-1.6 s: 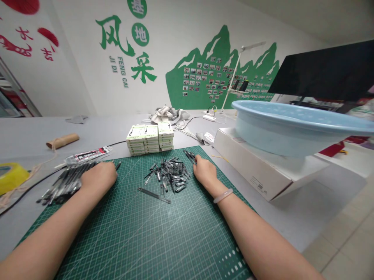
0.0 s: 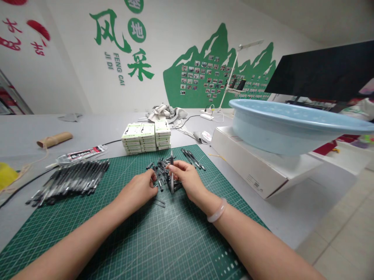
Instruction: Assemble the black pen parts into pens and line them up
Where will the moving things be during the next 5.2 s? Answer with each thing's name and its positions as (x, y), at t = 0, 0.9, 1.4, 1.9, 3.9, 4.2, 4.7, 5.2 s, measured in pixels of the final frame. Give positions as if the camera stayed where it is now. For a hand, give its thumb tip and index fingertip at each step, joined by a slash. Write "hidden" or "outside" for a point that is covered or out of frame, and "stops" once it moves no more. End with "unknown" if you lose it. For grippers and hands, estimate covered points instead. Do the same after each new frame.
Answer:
black gel pen: (172, 172) (160, 175) (162, 175) (159, 171) (196, 160) hidden hidden hidden
black gel pen: hidden hidden hidden hidden (108, 165) (147, 169) (177, 175) (177, 175)
thin black pen refill: hidden (140, 213) (138, 219) (134, 225) hidden hidden hidden hidden
clear and black pen cap: (156, 182) (151, 165) (156, 168) (149, 164) hidden hidden hidden hidden
left hand: (154, 187)/(155, 184) (150, 163)/(149, 159) (155, 164)/(153, 164) (148, 160)/(146, 159) (117, 166)/(103, 178) (150, 165)/(145, 173) (157, 175)/(158, 176) (150, 177)/(153, 176)
right hand: (169, 166)/(168, 169) (160, 180)/(160, 186) (162, 178)/(161, 184) (161, 181)/(162, 181) (202, 159)/(200, 159) (189, 156)/(186, 156) (176, 161)/(177, 166) (176, 162)/(177, 166)

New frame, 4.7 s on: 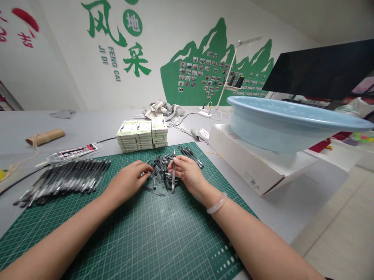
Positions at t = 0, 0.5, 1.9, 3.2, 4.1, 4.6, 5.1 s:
black gel pen: (174, 173) (173, 173) (165, 187) (201, 151) (192, 153) hidden hidden
clear and black pen cap: hidden (145, 173) (156, 167) (196, 145) hidden hidden hidden
left hand: (153, 174)/(155, 174) (146, 176)/(149, 174) (154, 166)/(153, 162) (144, 161)/(142, 159) (149, 165)/(147, 163) (179, 156)/(180, 148) (189, 138)/(190, 139)
right hand: (172, 159)/(174, 164) (172, 159)/(174, 164) (157, 177)/(160, 180) (202, 154)/(202, 155) (186, 161)/(184, 151) (186, 159)/(194, 147) (187, 160)/(191, 147)

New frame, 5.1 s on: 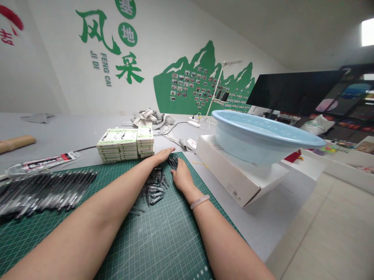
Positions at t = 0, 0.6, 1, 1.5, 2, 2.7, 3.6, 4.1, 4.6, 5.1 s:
black gel pen: hidden hidden hidden (84, 188) (90, 180) (145, 189) (142, 197) (143, 196) (146, 198) (136, 184)
bunch of capped black pens: (173, 161) (173, 162) (172, 162) (172, 169) stops
clear and black pen cap: hidden hidden hidden hidden hidden (119, 180) (131, 170) (133, 174) (138, 179) (127, 172)
left hand: (175, 148)/(177, 150) (179, 149)/(181, 153) (166, 156)/(168, 155) (83, 183)/(80, 187) (88, 188)/(83, 192) (121, 180)/(122, 180) (129, 171)/(130, 164) (130, 170)/(131, 166) (136, 177)/(136, 173) (127, 167)/(126, 164)
right hand: (173, 171)/(177, 158) (173, 170)/(176, 158) (171, 167)/(172, 158) (151, 180)/(143, 177) (157, 176)/(149, 173) (145, 179)/(146, 183) (135, 189)/(130, 196) (138, 188)/(131, 194) (139, 189)/(135, 198) (139, 193)/(143, 192)

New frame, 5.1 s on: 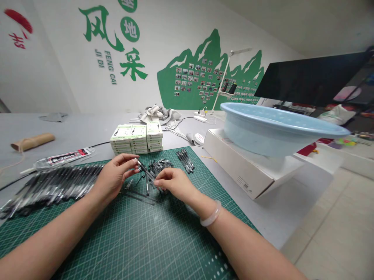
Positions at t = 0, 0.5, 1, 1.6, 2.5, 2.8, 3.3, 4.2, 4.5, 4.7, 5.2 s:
black gel pen: (150, 176) (195, 156) (192, 159) (192, 160) (192, 159) hidden hidden hidden hidden hidden hidden
black gel pen: hidden hidden hidden hidden hidden hidden (109, 169) (177, 168) (176, 169) (171, 170) (159, 171)
clear and black pen cap: (140, 165) (192, 151) hidden hidden hidden hidden hidden hidden hidden hidden hidden
clear and black pen cap: hidden hidden hidden hidden hidden hidden hidden hidden (156, 185) (150, 176) (148, 167)
left hand: (140, 160)/(139, 157) (144, 165)/(144, 163) (146, 168)/(145, 166) (147, 168)/(146, 167) (133, 168)/(134, 165) (111, 169)/(109, 169) (107, 175)/(101, 178) (152, 184)/(157, 185) (156, 189)/(159, 190) (151, 178)/(153, 177) (145, 165)/(147, 165)
right hand: (153, 184)/(156, 184) (198, 160)/(197, 161) (187, 166)/(193, 157) (188, 175)/(191, 155) (189, 170)/(192, 155) (171, 165)/(170, 162) (162, 173)/(158, 171) (174, 163)/(176, 157) (171, 165)/(173, 159) (167, 167)/(165, 163) (162, 173)/(156, 169)

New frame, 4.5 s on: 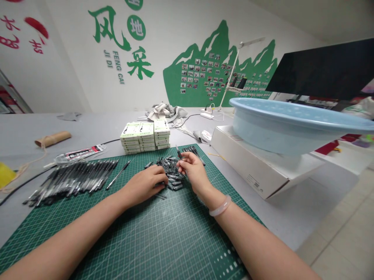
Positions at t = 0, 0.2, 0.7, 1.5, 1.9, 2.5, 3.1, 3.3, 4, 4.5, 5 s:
black gel pen: (183, 166) (178, 167) (167, 167) (167, 171) (166, 168) (203, 153) stops
black gel pen: (117, 176) (117, 176) (117, 176) (117, 176) (117, 176) (117, 176) (117, 176) (117, 176) (163, 165) (184, 165) (184, 168)
clear and black pen cap: (164, 181) (159, 172) (156, 163) (159, 165) (157, 161) (200, 149) hidden hidden hidden hidden hidden
left hand: (164, 185)/(167, 186) (160, 174)/(161, 173) (153, 161)/(155, 161) (156, 161)/(156, 162) (152, 158)/(154, 156) (155, 165)/(156, 164) (122, 161)/(122, 162) (119, 166)/(115, 168) (164, 172)/(161, 178) (165, 182)/(171, 182) (163, 182)/(167, 182)
right hand: (179, 162)/(180, 156) (175, 163)/(173, 159) (170, 169)/(164, 165) (166, 174)/(163, 168) (170, 171)/(169, 170) (206, 156)/(205, 158) (203, 158)/(202, 157) (204, 156)/(203, 156) (167, 167)/(165, 166) (184, 152)/(182, 161) (182, 152)/(177, 160)

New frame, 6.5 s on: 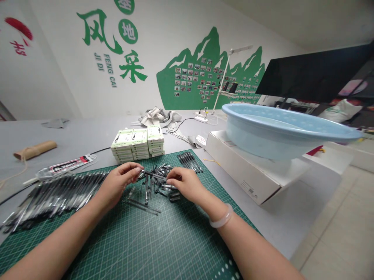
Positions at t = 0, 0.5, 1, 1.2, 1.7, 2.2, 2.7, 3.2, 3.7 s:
black gel pen: (159, 177) (201, 159) (197, 161) (197, 161) hidden hidden hidden hidden hidden
black gel pen: hidden hidden hidden hidden hidden (135, 179) (186, 170) (181, 170) (162, 184)
clear and black pen cap: (147, 173) (198, 154) hidden hidden hidden hidden hidden hidden hidden
clear and black pen cap: hidden (176, 200) (176, 200) (176, 200) (176, 200) (176, 200) (177, 200) (149, 192) (144, 171)
left hand: (143, 169)/(144, 169) (144, 172)/(145, 169) (122, 167)/(124, 166) (106, 177)/(104, 178) (113, 177)/(104, 182) (137, 174)/(135, 178) (173, 199)/(176, 197) (158, 192)/(158, 191) (144, 170)/(147, 168)
right hand: (167, 183)/(167, 182) (206, 161)/(204, 162) (201, 164)/(200, 164) (202, 163)/(201, 162) (200, 159)/(198, 155) (174, 171)/(170, 168) (188, 155)/(187, 160) (179, 162)/(172, 165) (163, 182)/(159, 182)

